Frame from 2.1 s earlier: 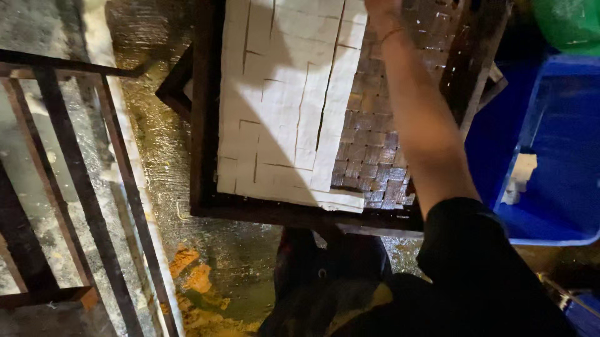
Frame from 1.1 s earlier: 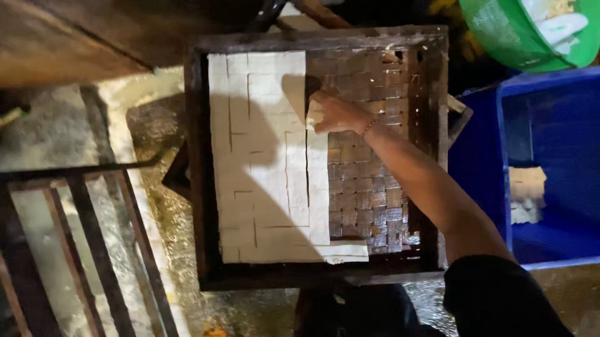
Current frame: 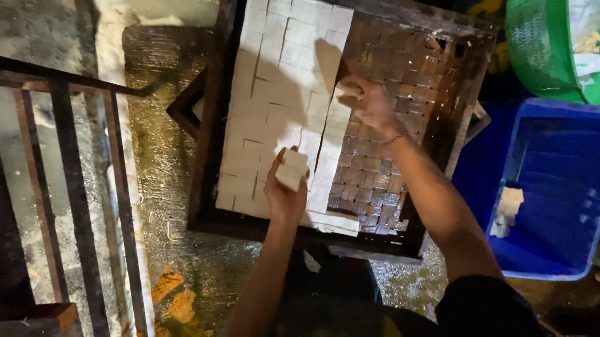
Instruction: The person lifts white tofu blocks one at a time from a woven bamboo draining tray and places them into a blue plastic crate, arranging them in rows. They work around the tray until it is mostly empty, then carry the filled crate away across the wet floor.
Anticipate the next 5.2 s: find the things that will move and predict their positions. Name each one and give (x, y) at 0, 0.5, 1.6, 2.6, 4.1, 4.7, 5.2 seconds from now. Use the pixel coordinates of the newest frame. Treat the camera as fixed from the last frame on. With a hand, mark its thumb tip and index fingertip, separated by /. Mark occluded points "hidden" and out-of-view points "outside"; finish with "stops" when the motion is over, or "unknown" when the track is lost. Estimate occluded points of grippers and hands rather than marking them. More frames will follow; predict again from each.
stack of white tofu blocks: (292, 169) (282, 186) (280, 199) (395, 215) hidden hidden hidden
stack of white tofu blocks: (345, 95) (342, 110) (327, 150) (522, 176) hidden hidden hidden
left hand: (274, 161)/(284, 148) (264, 178)/(275, 163) (263, 193)/(273, 177) (384, 204)/(392, 193) (360, 221)/(353, 208) (281, 195)/(262, 187) (288, 196)/(270, 188)
right hand: (337, 102)/(327, 85) (329, 115)/(329, 98) (320, 160)/(316, 124) (493, 170)/(487, 162) (518, 149)/(523, 144) (312, 163)/(317, 146) (311, 190)/(315, 167)

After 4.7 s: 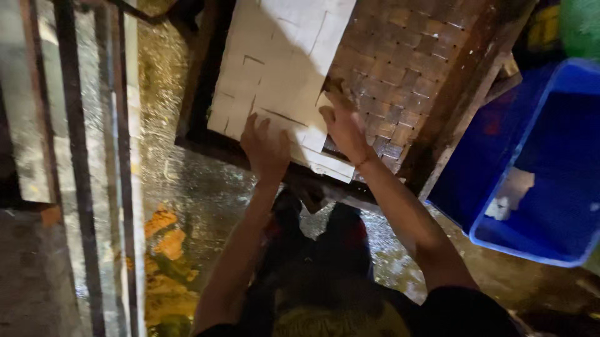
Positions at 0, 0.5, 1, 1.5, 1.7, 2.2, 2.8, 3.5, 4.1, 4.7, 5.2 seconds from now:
stack of white tofu blocks: (317, 131) (317, 128) (302, 148) (294, 163) (284, 162) (277, 167) (368, 156) (500, 181) (510, 166) hidden hidden
small bunch of white tofu blocks: (340, 171) (340, 169) (339, 166) (339, 165) (352, 171) (318, 165) (526, 161) hidden hidden hidden hidden
left hand: (284, 128)/(266, 115) (291, 131)/(274, 119) (283, 132)/(272, 121) (277, 149)/(291, 141) (268, 151)/(281, 140) (266, 159)/(274, 144) (350, 140)/(365, 131) (495, 156)/(490, 162) (513, 178)/(485, 170) (264, 146)/(257, 131) (269, 145)/(264, 130)
right hand: (322, 99)/(329, 81) (315, 130)/(324, 106) (305, 158)/(318, 128) (341, 172)/(349, 161) (342, 173)/(353, 160) (315, 174)/(323, 152) (538, 158)/(542, 148) (548, 165)/(535, 144) (504, 151)/(512, 148) (362, 159)/(368, 146) (299, 166)/(308, 148)

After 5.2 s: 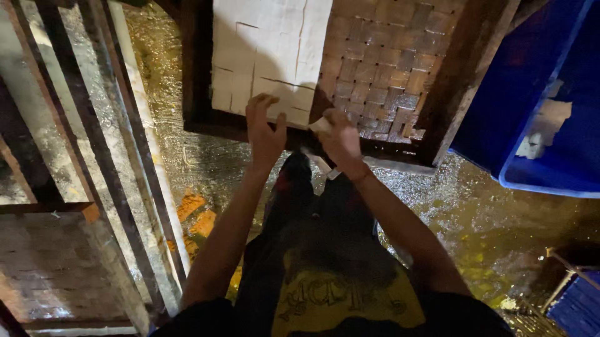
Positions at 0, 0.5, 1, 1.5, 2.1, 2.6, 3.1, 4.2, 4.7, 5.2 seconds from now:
stack of white tofu blocks: (321, 125) (295, 106) (283, 99) (334, 117) (593, 82) (546, 84) hidden hidden hidden hidden
left hand: (281, 114)/(274, 99) (265, 127)/(256, 115) (276, 108)/(262, 95) (302, 95)/(333, 83) (330, 129)/(316, 116) (313, 151)/(295, 146) (281, 153)/(264, 143) (291, 113)/(274, 105) (287, 105)/(269, 98) outside
right hand: (315, 131)/(321, 111) (288, 87)/(320, 70) (274, 97)/(311, 81) (326, 129)/(341, 90) (571, 80)/(570, 76) (517, 87)/(521, 74) outside outside outside outside

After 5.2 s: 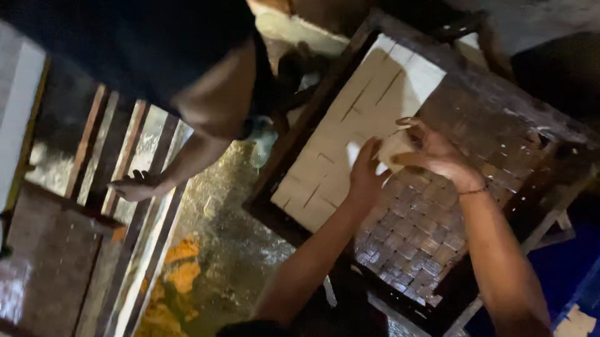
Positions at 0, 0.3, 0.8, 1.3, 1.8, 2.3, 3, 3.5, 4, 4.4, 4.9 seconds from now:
stack of white tofu blocks: (396, 150) (360, 174) (342, 185) (328, 202) (341, 219) (466, 294) (576, 313) (543, 289) hidden hidden hidden
stack of white tofu blocks: hidden (408, 129) (398, 155) (380, 174) (426, 205) (567, 284) hidden hidden hidden hidden hidden
small bunch of white tofu blocks: hidden hidden hidden hidden (369, 199) (369, 199) (369, 199) (369, 199) (369, 199) (372, 192) (363, 212)
left hand: (372, 144)/(377, 139) (346, 157)/(355, 148) (329, 174)/(339, 163) (337, 206)/(325, 183) (332, 206)/(351, 198) (460, 276)/(471, 269) (560, 271)/(555, 284) (548, 323)/(534, 297) (308, 228)/(293, 215) (315, 221)/(301, 207) (329, 221)/(320, 209)
right hand: (397, 151)/(402, 121) (396, 131)/(414, 109) (385, 150)/(396, 125) (368, 171)/(388, 143) (423, 210)/(430, 179) (554, 269)/(557, 263) outside/(589, 296) (539, 253)/(550, 249) (463, 214)/(466, 211) (367, 178)/(377, 163) (355, 205)/(367, 187)

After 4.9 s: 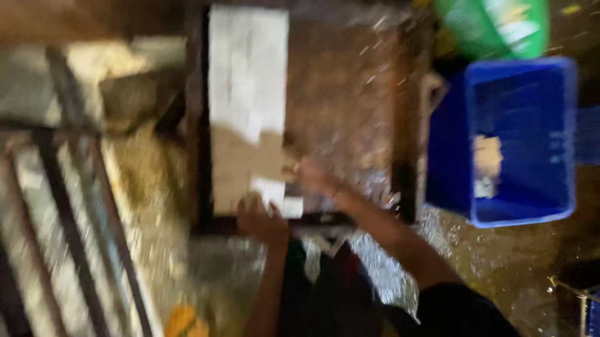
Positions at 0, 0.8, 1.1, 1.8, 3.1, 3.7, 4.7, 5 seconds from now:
small bunch of white tofu blocks: (291, 171) (318, 188) (484, 136) hidden hidden hidden hidden hidden
stack of white tofu blocks: hidden hidden hidden hidden (290, 54) (285, 77) (253, 139) (254, 137)
left hand: (268, 198)/(254, 194) (239, 208)/(227, 209) (270, 215)/(257, 213) (286, 218)/(273, 214) (255, 218)/(239, 216) (258, 152)/(239, 144) (235, 137)/(239, 123) (234, 133)/(239, 118)
right hand: (280, 171)/(281, 149) (315, 198)/(304, 182) (480, 137)/(479, 127) (513, 80)/(509, 86) (281, 62)/(284, 34) (280, 98)/(279, 66) (277, 111)/(277, 88) (280, 117)/(279, 96)

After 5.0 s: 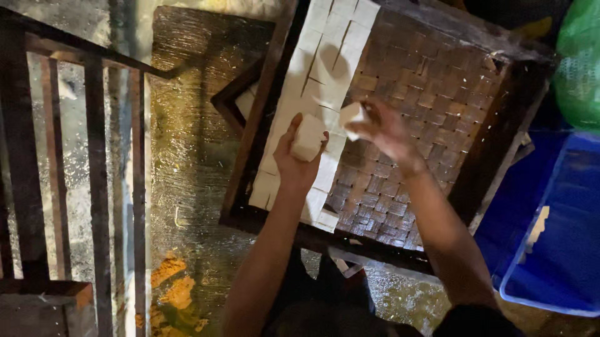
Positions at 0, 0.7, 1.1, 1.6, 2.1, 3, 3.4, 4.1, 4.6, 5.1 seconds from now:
stack of white tofu blocks: (307, 138) (537, 231) (546, 200) (535, 205) hidden hidden hidden hidden hidden hidden
stack of white tofu blocks: hidden (329, 140) (329, 140) (329, 140) (329, 140) (338, 147) (328, 169) (285, 196) (282, 199) (302, 211)
small bunch of white tofu blocks: hidden hidden hidden hidden hidden (325, 220) (325, 220) (325, 220) (314, 204) hidden
left hand: (290, 128)/(299, 112) (472, 191)/(478, 175) (479, 262)/(465, 220) (404, 251)/(387, 228) (265, 201)/(237, 191) (288, 203)/(275, 192) (288, 201)/(273, 192) (268, 189)/(276, 172) (265, 192)/(276, 175) (289, 195)/(302, 177)
right hand: (344, 129)/(349, 103) (528, 255)/(521, 213) (544, 192)/(541, 189) (531, 194)/(536, 191) (372, 147)/(373, 132) (329, 152)/(339, 130) (321, 181)/(325, 148) (317, 178)/(325, 165) (309, 206)/(318, 185) (305, 226)/(308, 198)

